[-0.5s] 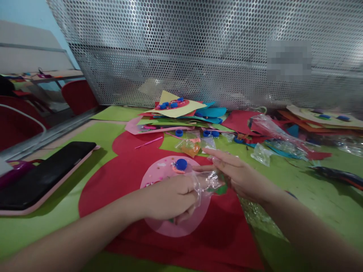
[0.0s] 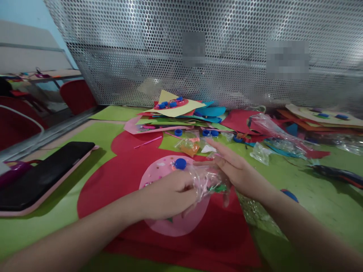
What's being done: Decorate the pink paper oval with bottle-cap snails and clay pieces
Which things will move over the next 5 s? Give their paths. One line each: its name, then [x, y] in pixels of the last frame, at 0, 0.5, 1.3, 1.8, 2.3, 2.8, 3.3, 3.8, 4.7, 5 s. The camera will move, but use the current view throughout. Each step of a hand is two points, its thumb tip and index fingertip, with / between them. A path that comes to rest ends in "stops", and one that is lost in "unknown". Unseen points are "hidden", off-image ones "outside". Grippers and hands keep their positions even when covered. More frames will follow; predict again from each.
clear plastic bag with green clay: [209, 183] [211, 184] [210, 172] [211, 175] [217, 176] [213, 169] [217, 170] [208, 158] [224, 180] [229, 186]
left hand: [191, 200]/[195, 209] [192, 200]/[202, 209] [197, 180]/[196, 198] [203, 184]/[191, 187] [203, 187]/[192, 188] [205, 176]/[195, 175] [205, 178]/[194, 185] [199, 169]/[180, 182] [188, 198]/[190, 202] [190, 203]/[194, 204]
right hand: [214, 155]/[204, 139] [211, 157]/[204, 139] [210, 156]/[204, 143] [214, 153]/[205, 145] [216, 153]/[205, 143] [218, 147]/[208, 139] [224, 145]/[210, 139] [213, 167]/[207, 141] [221, 182]/[209, 144] [223, 187]/[212, 153]

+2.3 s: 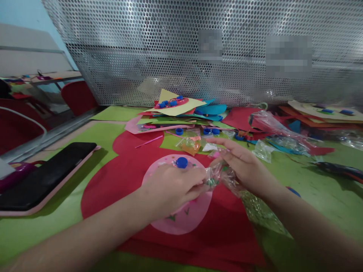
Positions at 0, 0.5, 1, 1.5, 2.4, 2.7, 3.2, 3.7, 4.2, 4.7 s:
clear plastic bag with green clay: [219, 175] [214, 167] [218, 168] [210, 156] [226, 178] [231, 184] [216, 166] [211, 161] [208, 158] [209, 161]
left hand: [205, 186]/[194, 186] [207, 174]/[197, 173] [207, 176]/[196, 184] [200, 167]/[182, 180] [190, 196]/[192, 200] [192, 201]/[196, 202] [201, 180]/[198, 184] [195, 167]/[188, 188] [192, 165]/[196, 176] [194, 161]/[196, 168]
right hand: [217, 151]/[206, 141] [220, 145]/[209, 138] [226, 143]/[211, 137] [214, 166]/[208, 139] [223, 180]/[210, 142] [226, 185]/[213, 151] [210, 181]/[201, 153] [210, 174]/[204, 162] [207, 172]/[207, 165] [206, 167]/[211, 168]

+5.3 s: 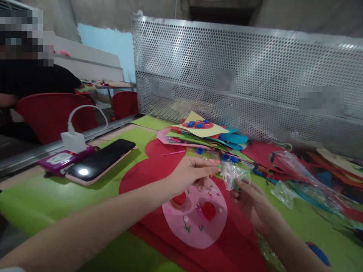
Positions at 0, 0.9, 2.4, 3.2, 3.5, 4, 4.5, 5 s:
clear plastic bag with green clay: [234, 177] [230, 182] [233, 192] [223, 191] [228, 188] [228, 192] [228, 189] [226, 190]
left hand: [219, 169]/[221, 172] [219, 186]/[222, 188] [221, 205]/[242, 217] [213, 198]/[217, 200] [213, 193]/[229, 195] [224, 197]/[220, 188] [225, 206]/[215, 192] [229, 219]/[205, 198]
right hand: [236, 180]/[242, 186] [230, 186]/[235, 188] unknown

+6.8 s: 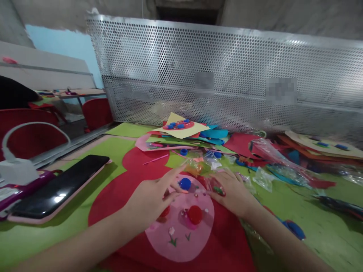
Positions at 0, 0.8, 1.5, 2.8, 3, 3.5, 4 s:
clear plastic bag with green clay: [216, 187] [218, 177] stops
tiny green clay piece: hidden [183, 209] [180, 196] [177, 192] [177, 192] hidden hidden
left hand: [174, 192]/[185, 169] [180, 206]/[178, 167] [177, 198]/[180, 171] [179, 185]/[183, 179] [179, 187]/[183, 184] [177, 202]/[188, 178] [177, 205]/[188, 183]
right hand: [209, 191]/[208, 176] [214, 179]/[216, 169] [214, 181]/[215, 170] [214, 181]/[214, 170] [214, 181]/[214, 171] [213, 183]/[212, 172] [212, 183]/[210, 173]

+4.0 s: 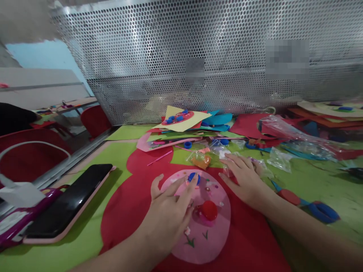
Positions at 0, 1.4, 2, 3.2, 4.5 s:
left hand: [188, 204]/[196, 179] [204, 213]/[198, 174] [205, 211]/[191, 173] [213, 228]/[191, 178] [215, 249]/[205, 189]
right hand: [222, 174]/[219, 163] [207, 214]/[202, 180] [209, 211]/[203, 179] [209, 222]/[202, 185] [209, 218]/[203, 182]

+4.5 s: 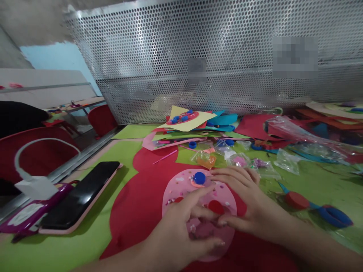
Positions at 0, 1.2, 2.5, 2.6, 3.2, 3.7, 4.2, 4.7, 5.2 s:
left hand: [223, 246]/[212, 189] [210, 228]/[220, 188] [232, 270]/[247, 232] [230, 263]/[246, 234] outside/[247, 232] [238, 266]/[234, 213] [235, 238]/[227, 201] [224, 239]/[223, 196] [228, 237]/[206, 189]
right hand: [215, 217]/[210, 181] [216, 228]/[207, 189] [226, 226]/[207, 189] [229, 228]/[205, 192] [219, 234]/[206, 191] [217, 240]/[204, 192] [216, 241]/[207, 191] [223, 239]/[205, 191] [223, 235]/[207, 185]

